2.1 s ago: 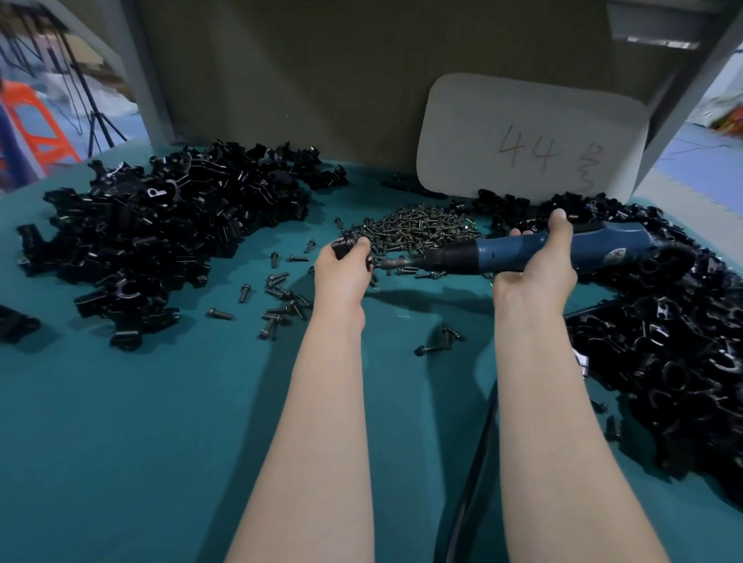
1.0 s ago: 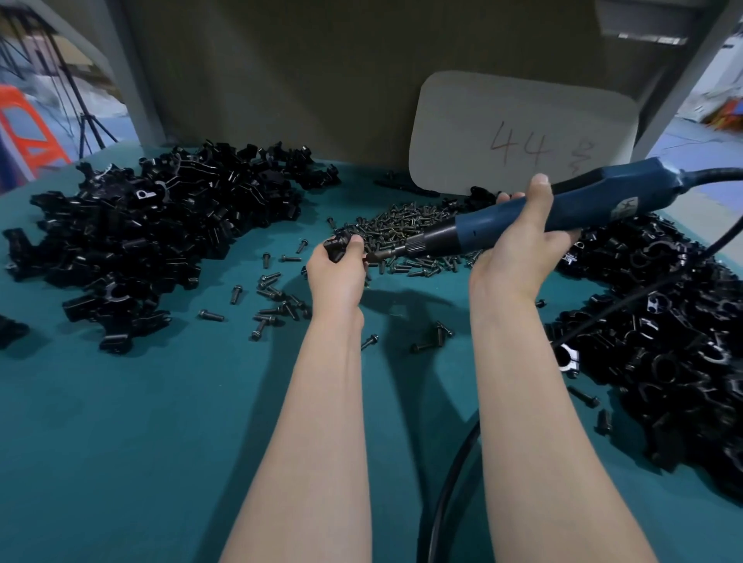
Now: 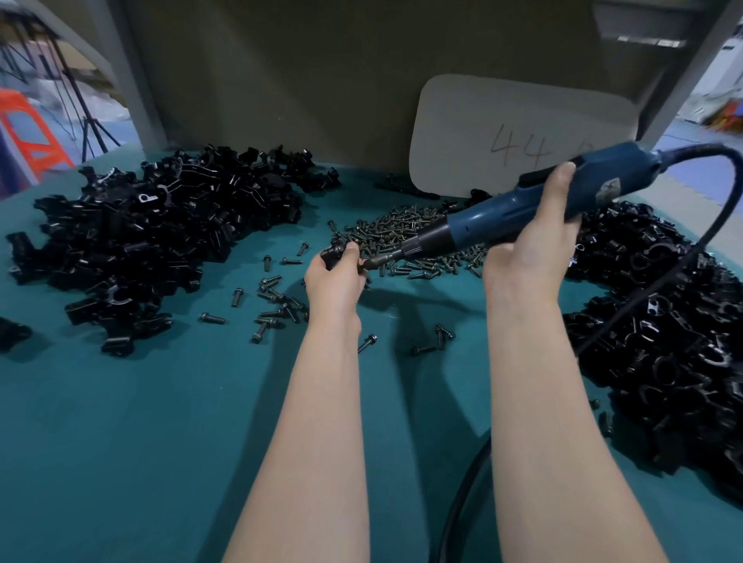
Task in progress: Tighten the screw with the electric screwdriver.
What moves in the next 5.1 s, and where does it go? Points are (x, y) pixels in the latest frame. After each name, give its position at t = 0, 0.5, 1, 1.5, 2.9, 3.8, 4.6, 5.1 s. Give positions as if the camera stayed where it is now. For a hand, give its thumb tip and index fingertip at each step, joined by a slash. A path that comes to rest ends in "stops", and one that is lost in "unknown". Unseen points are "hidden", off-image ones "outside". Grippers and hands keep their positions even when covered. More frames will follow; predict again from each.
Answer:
blue electric screwdriver: (522, 210) (517, 215) (502, 212) (507, 182) (488, 131) (530, 185) (525, 165) (526, 131)
black ring clamp with screws: (334, 255) (330, 257) (324, 254) (325, 253) (351, 257) (336, 243) (332, 249) (358, 262)
left hand: (351, 244)/(351, 251) (347, 245)/(346, 253) (340, 243)/(336, 249) (338, 240)/(339, 247) (362, 246)/(362, 259) (352, 231)/(352, 233) (342, 232)/(348, 242) (367, 249)/(373, 264)
right hand: (553, 167)/(550, 174) (551, 164)/(556, 187) (520, 165)/(534, 182) (498, 152)/(523, 155) (432, 133)/(462, 117) (530, 146)/(548, 168) (486, 147)/(526, 146) (481, 118)/(495, 105)

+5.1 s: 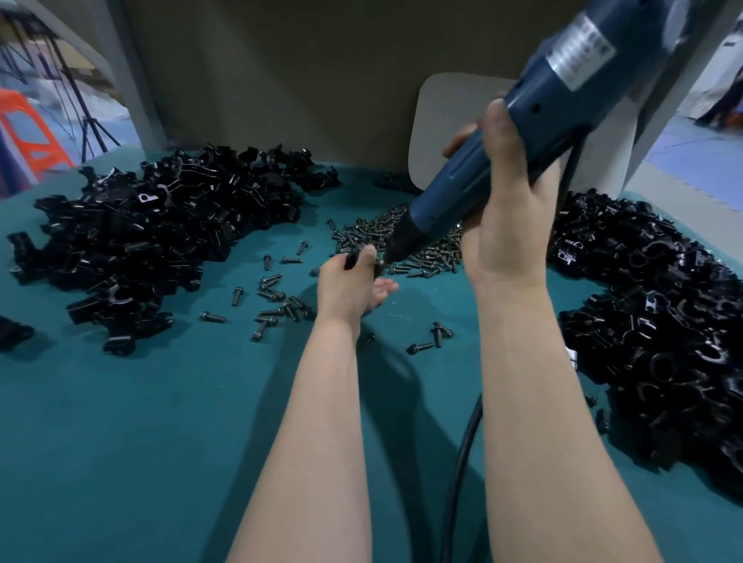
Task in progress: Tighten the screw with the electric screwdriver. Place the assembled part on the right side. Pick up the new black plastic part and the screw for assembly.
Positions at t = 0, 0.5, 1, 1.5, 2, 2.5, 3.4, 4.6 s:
blue electric screwdriver: (522, 130) (557, 186) (465, 279) (443, 274) (447, 282) (447, 282) (447, 282) (454, 266)
black ring clamp with screws: (358, 261) (356, 261) (372, 245) (400, 248) (645, 302) (650, 332) (631, 270) (393, 234)
left hand: (367, 247)/(373, 262) (371, 248)/(368, 275) (393, 245)/(379, 227) (419, 249)/(406, 238) (634, 304)/(650, 296) (638, 339)/(644, 335) (629, 280)/(625, 263) (391, 218)/(397, 219)
right hand: (478, 117)/(492, 105) (580, 134)/(559, 142) (459, 253)/(528, 246) (455, 248)/(467, 250) (671, 289)/(676, 301) (664, 325)/(672, 317) (654, 266)/(641, 256) (416, 254)/(485, 244)

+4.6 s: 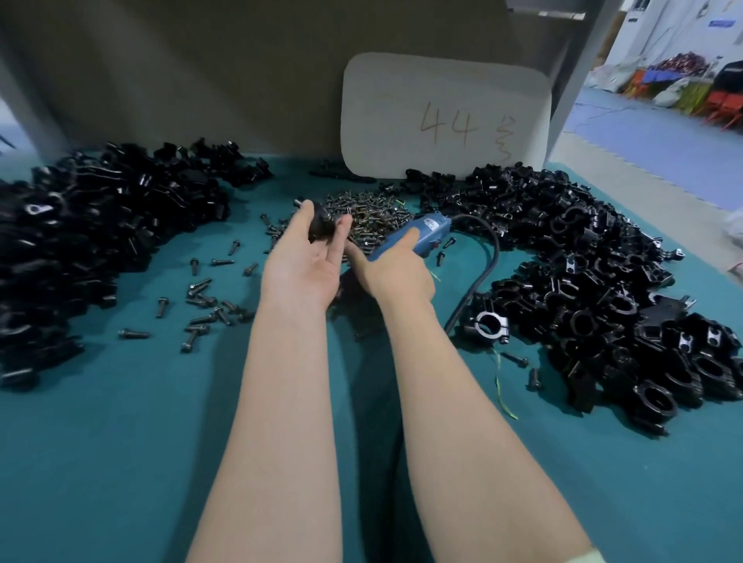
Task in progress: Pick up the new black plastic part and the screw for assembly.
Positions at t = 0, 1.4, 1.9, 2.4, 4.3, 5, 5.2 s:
blue electric screwdriver: (389, 250) (462, 229) (459, 211) (457, 190) (463, 193) (458, 201) (457, 199)
black ring clamp with screws: (322, 223) (303, 247) (304, 250) (292, 253) (294, 244) stops
left hand: (317, 207)/(325, 208) (324, 236)/(320, 245) (325, 238)/(318, 250) (310, 238)/(295, 252) (311, 234)/(302, 240) stops
right hand: (350, 242)/(418, 224) (497, 191)/(474, 207) unknown

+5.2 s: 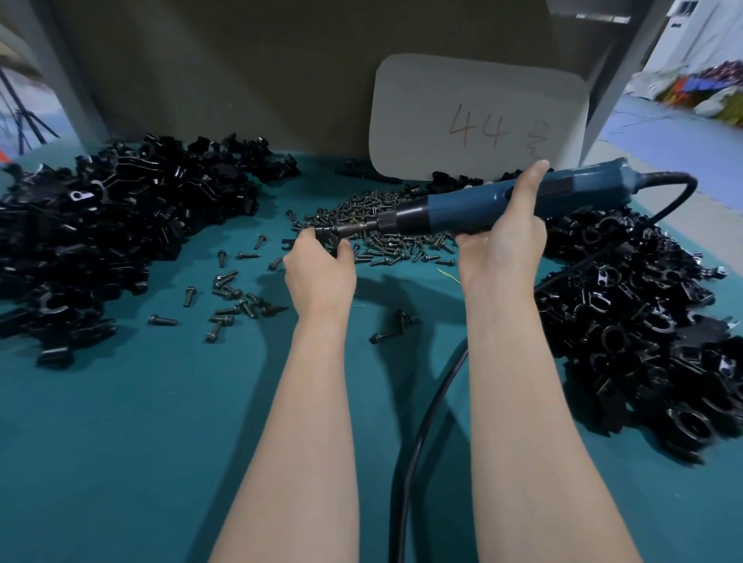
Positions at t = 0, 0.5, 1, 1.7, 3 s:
blue electric screwdriver: (491, 204) (503, 177) (497, 166) (502, 126) (445, 269)
black ring clamp with screws: (324, 239) (341, 251) (341, 256) hidden (362, 213)
left hand: (341, 232)/(328, 237) (357, 247)/(351, 257) (358, 251)/(350, 270) (378, 267)/(364, 285) (360, 205)/(376, 188)
right hand: (533, 163)/(499, 187) (518, 144)/(524, 147) (521, 142)/(515, 137) (462, 123)/(487, 103) (447, 241)/(524, 232)

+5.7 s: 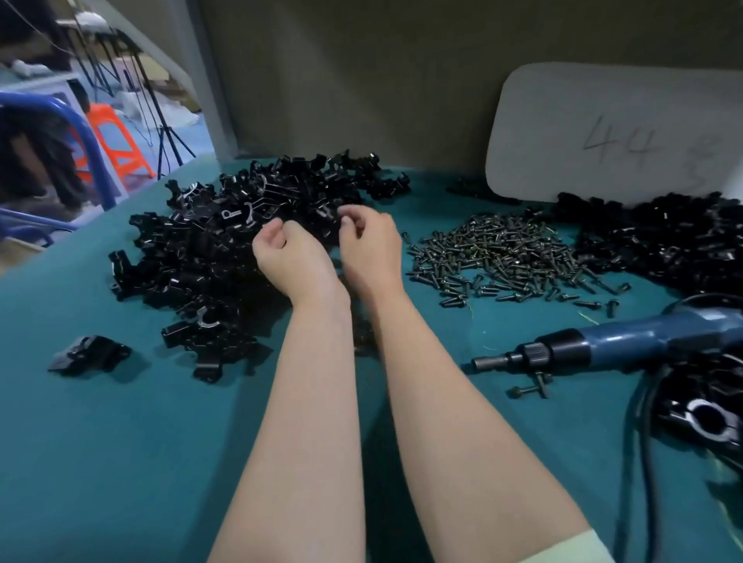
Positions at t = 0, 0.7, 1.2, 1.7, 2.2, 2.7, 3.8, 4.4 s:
black plastic clamp body: hidden (542, 223) (526, 216) (460, 261) (498, 265) (498, 268) (470, 278) (494, 264)
black plastic clamp cap: hidden hidden hidden (542, 260) (514, 257) (512, 258) (474, 272) (501, 257)
left hand: (288, 233)/(286, 228) (558, 242)/(554, 231) (550, 217)/(547, 225) (485, 248)/(457, 231) (483, 259)/(517, 251) (527, 267)/(520, 257) (468, 261)/(475, 267) (500, 283)/(486, 254)
right hand: (348, 220)/(333, 210) (584, 260)/(589, 254) (593, 257)/(607, 245) (559, 251)/(552, 232) (524, 246)/(523, 235) (526, 248)/(529, 239) (522, 267)/(520, 264) (489, 266)/(499, 277)

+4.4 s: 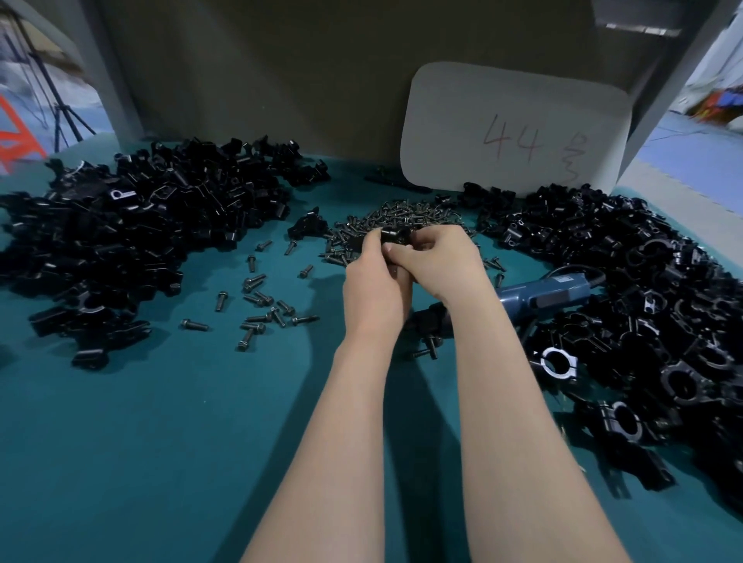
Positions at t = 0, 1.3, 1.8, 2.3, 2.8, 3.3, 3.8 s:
black plastic clamp body: (391, 241) (390, 260) (377, 254) (385, 258) (341, 242) (338, 249) (347, 248)
black plastic clamp cap: (397, 234) (391, 249) (380, 245) (386, 249) (337, 233) (342, 241) (351, 241)
metal screw: hidden (395, 242) (389, 239) (396, 243) (374, 240) (352, 237) (329, 234)
left hand: (396, 258)/(386, 232) (410, 244)/(390, 261) (401, 238)/(387, 259) (404, 241)/(381, 268) (353, 233)/(351, 242) (340, 230)/(344, 240) (350, 231)/(358, 239)
right hand: (383, 242)/(394, 253) (403, 233)/(404, 231) (400, 223)/(396, 222) (400, 231)/(404, 237) (412, 227)/(408, 226) (381, 259)/(388, 250) (388, 230)/(389, 220)

